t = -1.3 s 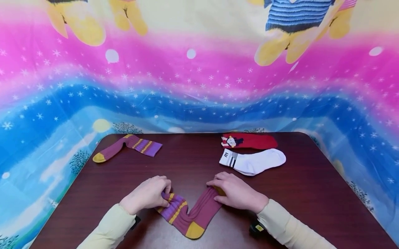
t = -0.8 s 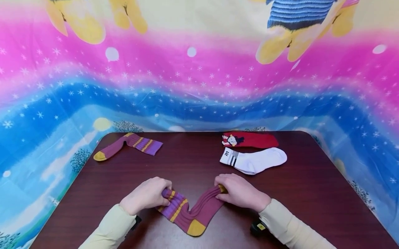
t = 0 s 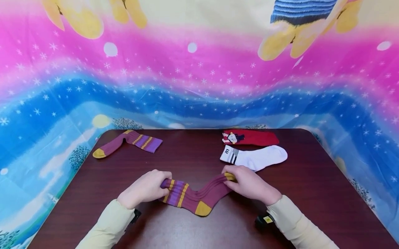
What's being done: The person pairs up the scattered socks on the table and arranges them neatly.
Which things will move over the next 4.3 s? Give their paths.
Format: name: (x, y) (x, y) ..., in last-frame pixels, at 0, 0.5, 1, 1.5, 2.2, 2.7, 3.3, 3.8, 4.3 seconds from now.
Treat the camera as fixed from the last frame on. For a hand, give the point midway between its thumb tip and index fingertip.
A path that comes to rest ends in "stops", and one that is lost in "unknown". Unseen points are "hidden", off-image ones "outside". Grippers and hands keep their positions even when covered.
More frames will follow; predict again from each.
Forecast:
purple sock with yellow stripes: (196, 199) (202, 192) (209, 179) (218, 174) (232, 169) (246, 167) (259, 170) (263, 174) (263, 181)
left hand: (168, 189) (171, 185) (177, 179) (184, 175) (193, 171) (204, 171) (220, 170) (225, 170) (226, 178)
right hand: (225, 183) (231, 175) (244, 168) (254, 162) (276, 150) (296, 149) (313, 150) (313, 152) (306, 160)

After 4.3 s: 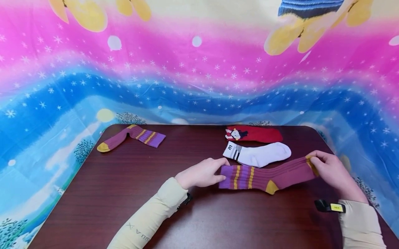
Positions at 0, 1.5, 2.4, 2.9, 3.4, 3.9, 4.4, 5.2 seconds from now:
left hand: (229, 174) (228, 177) (229, 172) (225, 147) (214, 133) (207, 131) (198, 131) (183, 126)
right hand: (311, 157) (303, 170) (299, 158) (289, 137) (276, 125) (255, 127) unknown

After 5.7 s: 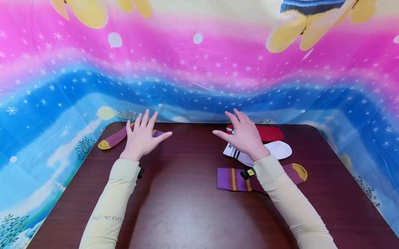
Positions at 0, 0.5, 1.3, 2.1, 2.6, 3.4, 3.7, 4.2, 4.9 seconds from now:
purple sock with yellow stripes: (124, 133) (124, 133) (135, 129) (153, 136) (154, 137) (156, 141) (157, 140) (162, 138) (174, 135)
left hand: (164, 121) (140, 125) (128, 140) (140, 148) (131, 152) (129, 148) (127, 142) (132, 136) (141, 134)
right hand: (222, 122) (207, 126) (183, 131) (180, 146) (181, 145) (187, 145) (188, 142) (193, 132) (200, 121)

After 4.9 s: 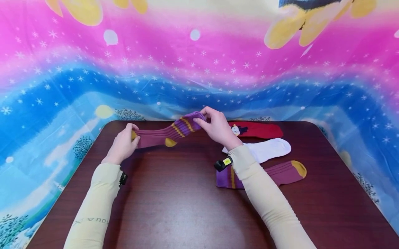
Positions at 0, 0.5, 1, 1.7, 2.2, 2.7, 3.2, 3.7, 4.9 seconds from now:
purple sock with yellow stripes: (169, 135) (173, 134) (176, 135) (192, 139) (187, 131) (185, 131) (186, 132) (191, 134) (201, 127)
left hand: (139, 133) (147, 138) (155, 141) (178, 132) (187, 130) (182, 119) (182, 112) (182, 107) (183, 113)
right hand: (198, 119) (200, 113) (196, 109) (197, 106) (197, 104) (198, 103) (198, 109) (187, 127) (207, 136)

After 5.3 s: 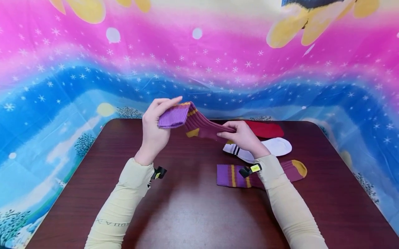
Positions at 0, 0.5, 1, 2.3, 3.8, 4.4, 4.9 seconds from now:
purple sock with yellow stripes: (199, 126) (207, 128) (214, 130) (237, 142) (260, 163) (263, 174) (264, 176)
left hand: (178, 105) (177, 118) (179, 116) (198, 132) (220, 154) (226, 168) (226, 172)
right hand: (220, 134) (235, 130) (249, 128) (282, 130) (309, 148) (305, 158) (304, 158)

